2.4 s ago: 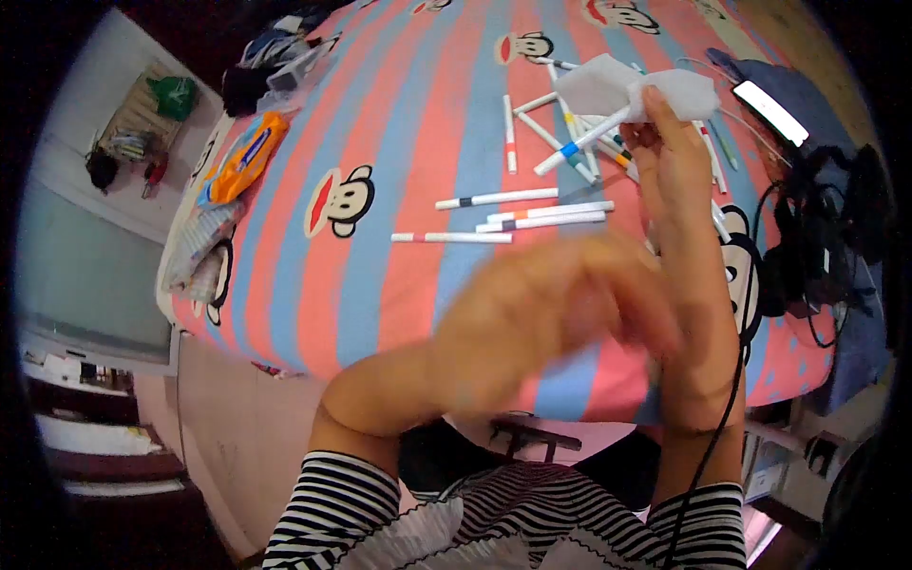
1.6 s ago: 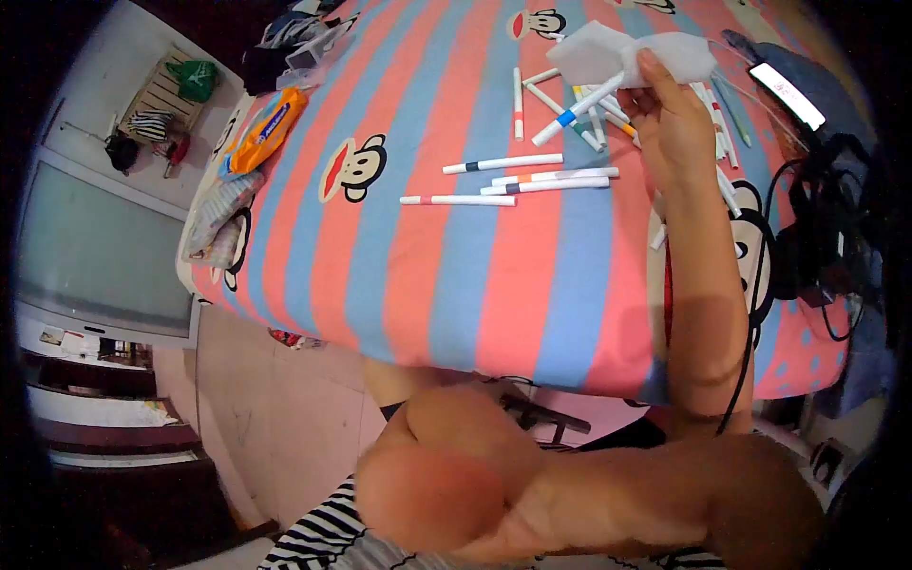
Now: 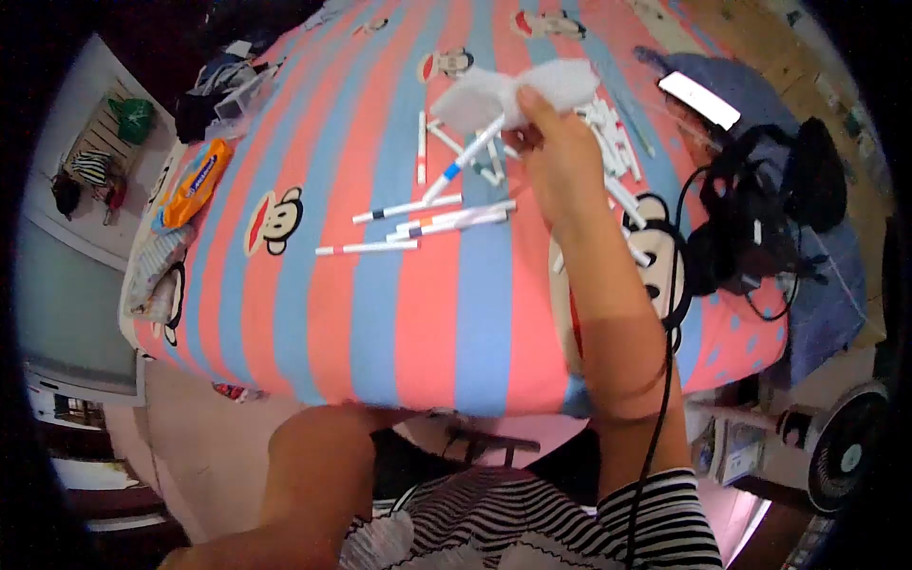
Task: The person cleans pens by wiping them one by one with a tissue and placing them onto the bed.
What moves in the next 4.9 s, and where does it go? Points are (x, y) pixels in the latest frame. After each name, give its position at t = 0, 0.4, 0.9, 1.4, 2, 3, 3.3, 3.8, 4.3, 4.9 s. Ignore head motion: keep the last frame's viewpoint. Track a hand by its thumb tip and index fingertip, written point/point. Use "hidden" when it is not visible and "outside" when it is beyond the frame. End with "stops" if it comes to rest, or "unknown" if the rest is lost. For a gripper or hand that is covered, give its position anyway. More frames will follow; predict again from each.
white tissue: (513, 93) (515, 91) (471, 112) (507, 96) (515, 114) (465, 132) (438, 131) (485, 104) (470, 119) (492, 106)
white pen with blue band: (463, 158) (464, 158) (448, 156) (459, 152) (440, 149) (432, 142) (427, 168) (446, 159) (440, 164) (446, 155)
right hand: (527, 93)/(522, 94) (535, 87)/(521, 88) (471, 118)/(467, 120) (534, 88)/(513, 91) (519, 106)/(507, 108) (461, 144)/(450, 139) (453, 142)/(444, 136) (500, 101)/(484, 115) (469, 125)/(466, 129) (521, 95)/(503, 104)

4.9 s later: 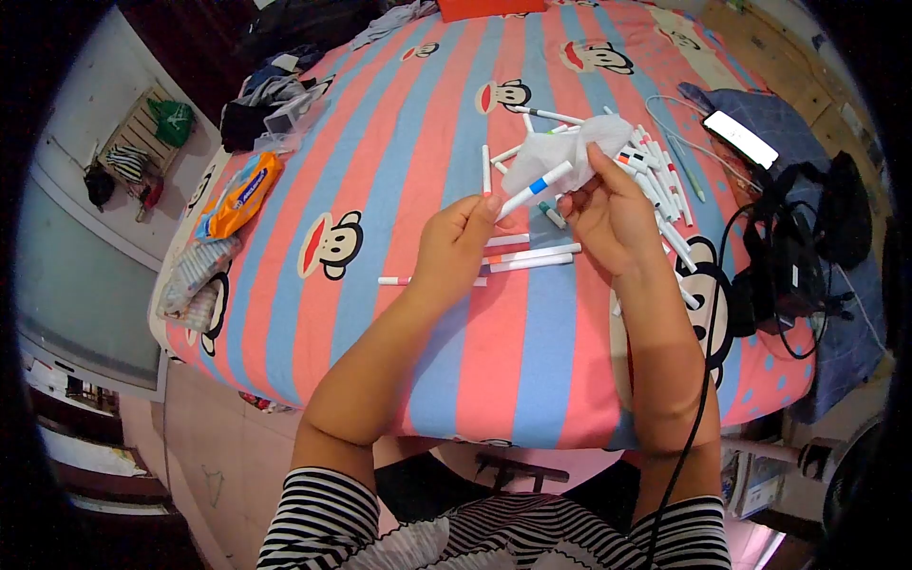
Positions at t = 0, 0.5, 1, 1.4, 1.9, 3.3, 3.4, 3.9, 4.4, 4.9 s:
white tissue: (570, 152) (552, 152) (561, 148) (554, 157) (611, 147) (609, 147) (608, 149) (566, 158) (536, 170) (604, 141)
white pen with blue band: (523, 197) (523, 206) (510, 196) (513, 210) hidden (497, 135) stops
white pen with red band: (486, 171) (486, 171) (486, 171) (486, 171) (486, 171) (546, 209) (541, 188) (468, 120) stops
white pen with dark band: (503, 239) (503, 239) (503, 239) (503, 239) (503, 239) hidden hidden (520, 141) (552, 155) (550, 187)
left hand: (496, 196)/(507, 226) (496, 189)/(512, 227) (485, 191)/(502, 221) (495, 199)/(501, 229) (484, 188)/(481, 177) (513, 220)/(507, 212) (517, 201)/(513, 198) (493, 172)/(508, 182) (529, 212)/(532, 205) (534, 214)/(539, 216)
right hand: (599, 144)/(580, 150) (581, 158)/(562, 158) (573, 157)/(554, 157) (568, 160)/(551, 166) (631, 139)/(618, 139) (636, 139)/(623, 139) (638, 138)/(623, 138) (593, 151)/(572, 151) (536, 184)/(521, 182) (611, 140)/(590, 143)

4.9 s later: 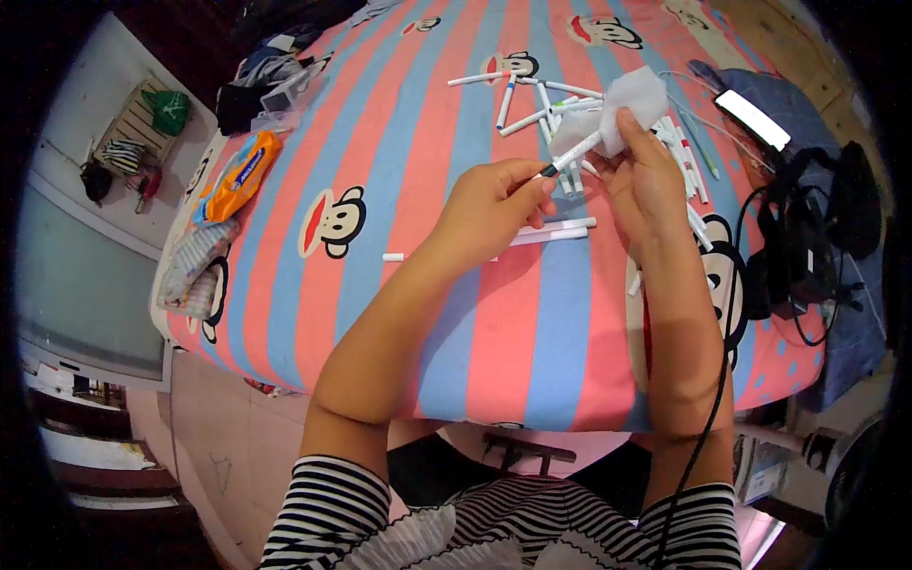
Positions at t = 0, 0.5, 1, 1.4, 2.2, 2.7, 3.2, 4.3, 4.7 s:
white tissue: (621, 111) (635, 107) (577, 118) (626, 105) (561, 129) (616, 111) (580, 136) (552, 141) (586, 129)
white pen with dark band: (573, 154) (583, 145) (592, 125) (575, 140) (574, 136) (547, 155) (493, 127) (534, 175) (541, 165)
left hand: (549, 185)/(554, 187) (545, 172)/(545, 184) (537, 161)/(548, 190) (539, 172)/(532, 168) (542, 176)/(535, 169) (542, 176)/(526, 160) (506, 132)/(512, 127) (549, 183)/(543, 178) (547, 183)/(531, 174)
right hand: (630, 110)/(606, 113) (641, 107)/(625, 102) (573, 135)/(562, 133) (630, 110)/(614, 110) (557, 146)/(553, 134) (621, 113)/(610, 111) (588, 129)/(572, 127) (558, 147)/(538, 146) (589, 123)/(573, 136)

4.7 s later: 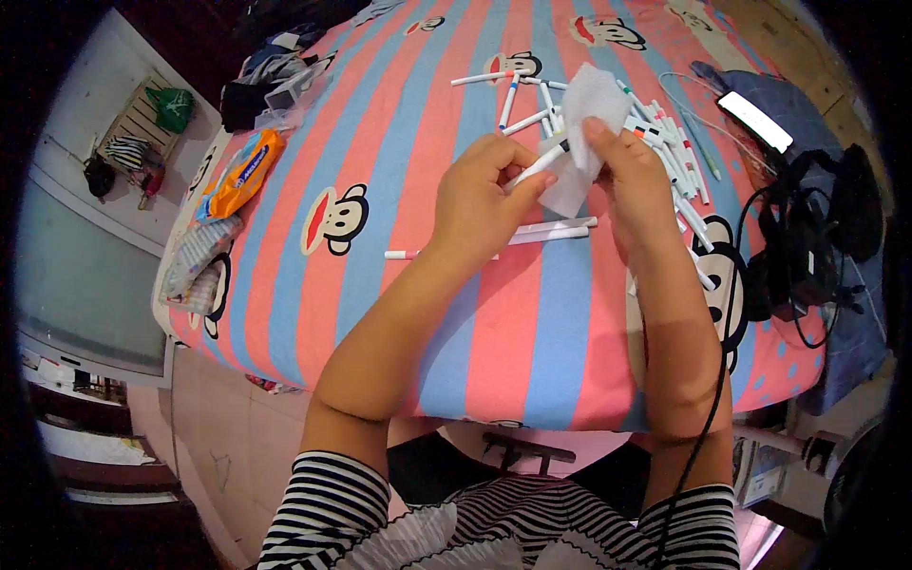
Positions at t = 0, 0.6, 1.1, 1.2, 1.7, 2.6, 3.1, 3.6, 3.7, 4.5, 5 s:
white tissue: (587, 128) (597, 138) (595, 135) (593, 142) (605, 135) (626, 135) (605, 139) (607, 137) (607, 137) (582, 161) (561, 160)
white pen with dark band: (542, 162) (550, 155) (551, 154) (550, 151) (555, 169) (557, 164) (564, 178) (567, 193) (567, 193) (557, 153) (551, 146)
left hand: (548, 182)/(532, 173) (545, 170)/(537, 168) (534, 149)/(545, 173) (529, 143)/(544, 169) (538, 151)/(551, 186) (539, 151)/(553, 182) (548, 165)/(554, 193) (555, 171)/(559, 194) (555, 170)/(561, 193) (543, 166)/(557, 190) (533, 170)/(545, 183)
right hand: (590, 122)/(574, 135) (619, 117)/(592, 113) (616, 120)/(593, 111) (621, 120)/(597, 111) (642, 110)/(606, 101) (649, 118)/(607, 90) (642, 113)/(597, 98) (645, 114)/(600, 102) (645, 114)/(601, 102) (605, 120)/(574, 125) (572, 152)/(554, 137)

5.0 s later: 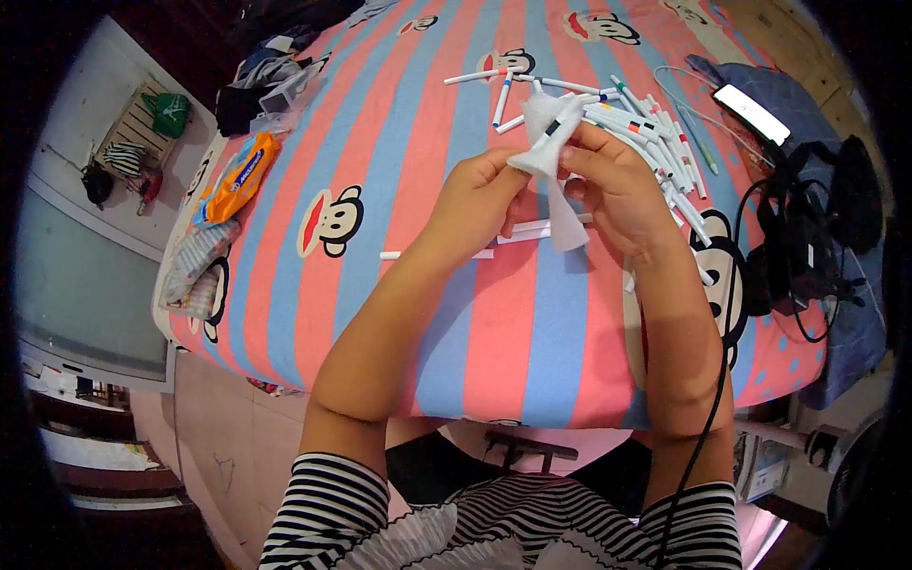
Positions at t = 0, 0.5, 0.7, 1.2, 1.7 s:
white tissue: (553, 157) (560, 132) (583, 121) (605, 124) (573, 145)
white pen with dark band: (543, 142) (509, 128) (497, 123) (493, 143) (493, 143)
white pen with orange band: (534, 225) (534, 225) (534, 225) (532, 230) (536, 115)
left hand: (526, 167)/(539, 180) (514, 157)/(520, 148) (488, 150)/(492, 125) (512, 243)/(499, 233) (509, 144)/(513, 156)
right hand: (564, 148)/(546, 133) (599, 114)/(589, 115) (620, 113)/(610, 115) (638, 113)/(622, 108) (605, 120)/(589, 114)

